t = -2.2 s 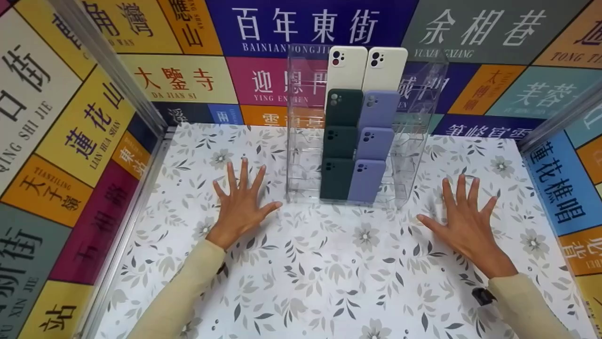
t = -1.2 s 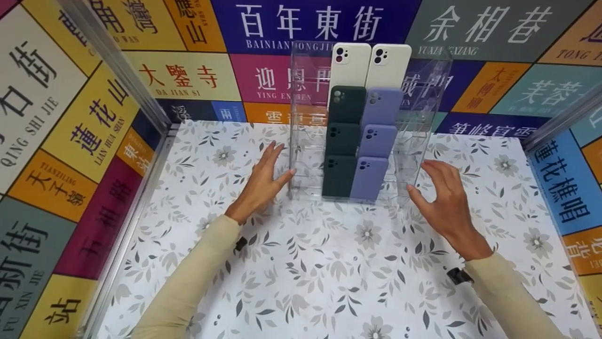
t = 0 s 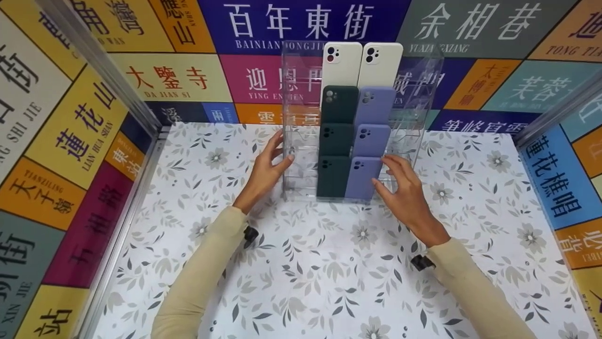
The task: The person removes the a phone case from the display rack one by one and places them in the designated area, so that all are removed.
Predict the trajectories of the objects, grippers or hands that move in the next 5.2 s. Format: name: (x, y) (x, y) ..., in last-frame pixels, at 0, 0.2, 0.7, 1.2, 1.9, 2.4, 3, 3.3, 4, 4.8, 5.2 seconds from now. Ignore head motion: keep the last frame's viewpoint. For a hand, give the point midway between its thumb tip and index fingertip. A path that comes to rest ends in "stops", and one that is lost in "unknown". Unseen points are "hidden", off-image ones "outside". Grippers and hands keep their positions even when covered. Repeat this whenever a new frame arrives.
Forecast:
purple phone case: (362, 179) (362, 179) (363, 180) (374, 179) (351, 206) (322, 218) (291, 228) (282, 229) (273, 231) stops
right hand: (382, 165) (381, 163) (383, 164) (394, 166) (371, 188) (342, 194) (308, 199) (298, 201) (292, 204) (333, 193) (353, 175)

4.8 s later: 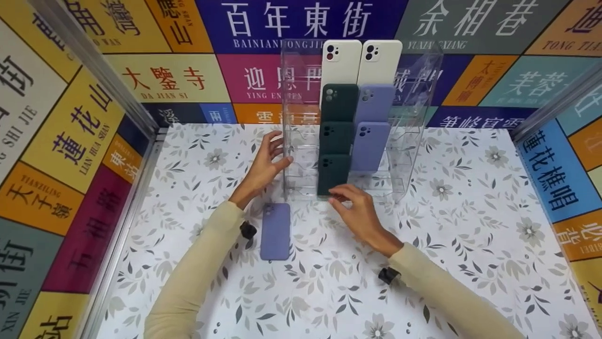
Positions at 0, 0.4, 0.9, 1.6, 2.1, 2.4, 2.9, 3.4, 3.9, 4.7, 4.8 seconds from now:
dark green phone case: (333, 175) (333, 175) (333, 175) (334, 177) (341, 174) (341, 186) (327, 209) (316, 222) (311, 227) (304, 232) (305, 232)
right hand: (335, 191) (354, 173) (355, 162) (351, 160) (362, 160) (361, 169) (345, 191) (334, 196) (328, 199) (321, 204) (322, 204)

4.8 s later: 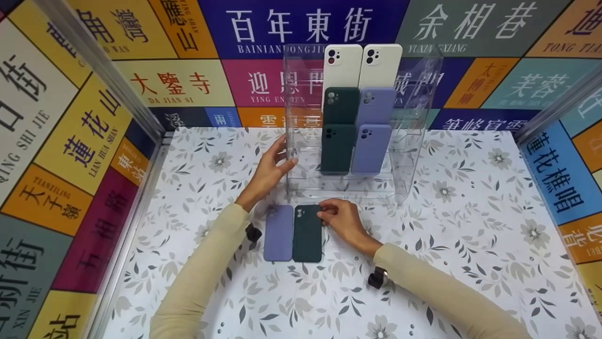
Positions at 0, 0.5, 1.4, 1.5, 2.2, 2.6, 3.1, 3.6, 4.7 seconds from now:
purple phone case: (372, 149) (372, 149) (372, 149) (372, 149) (372, 149) (370, 149) (370, 151) (375, 148) (375, 181)
right hand: (324, 206) (330, 204) (373, 179) (382, 171) (397, 134) (393, 129) (391, 131) (398, 129) (394, 162)

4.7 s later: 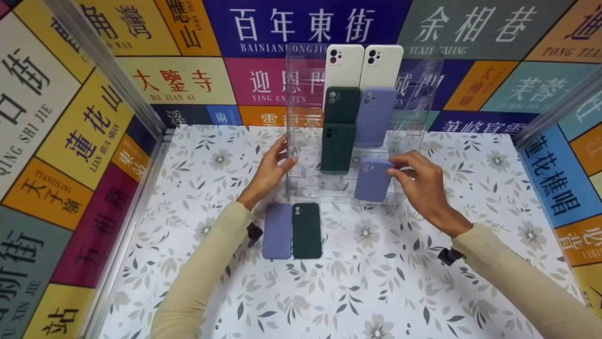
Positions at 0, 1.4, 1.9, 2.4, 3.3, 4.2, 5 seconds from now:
purple phone case: (374, 180) (360, 209) (351, 220) (343, 227) (335, 231) (327, 233) (325, 232)
right hand: (393, 162) (376, 183) (365, 189) (357, 197) (349, 202) (342, 204) (351, 197)

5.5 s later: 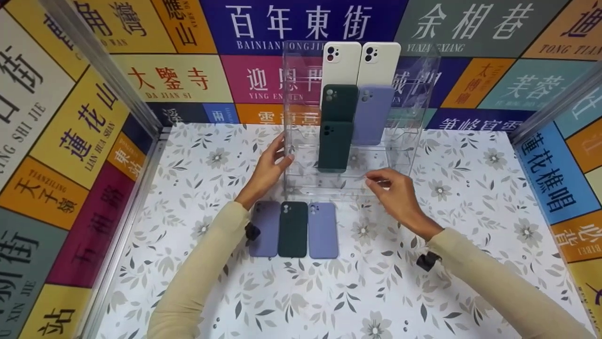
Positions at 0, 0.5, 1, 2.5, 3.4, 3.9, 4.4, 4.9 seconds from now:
dark green phone case: (335, 145) (335, 145) (335, 145) (334, 146) (351, 152) (359, 169) (366, 183) (372, 194)
right hand: (371, 174) (375, 159) (369, 143) (353, 127) (373, 133) (381, 150) (386, 165) (392, 173)

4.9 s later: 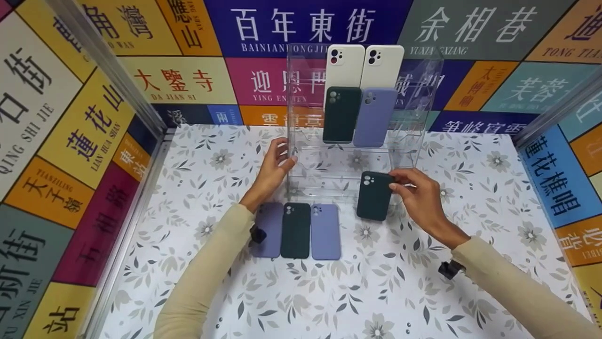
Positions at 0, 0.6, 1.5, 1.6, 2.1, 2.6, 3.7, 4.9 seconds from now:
dark green phone case: (374, 196) (373, 211) (358, 228) (358, 229) (354, 232) stops
right hand: (395, 175) (393, 184) (376, 199) (375, 201) (370, 204) (370, 206) (410, 164) (401, 104)

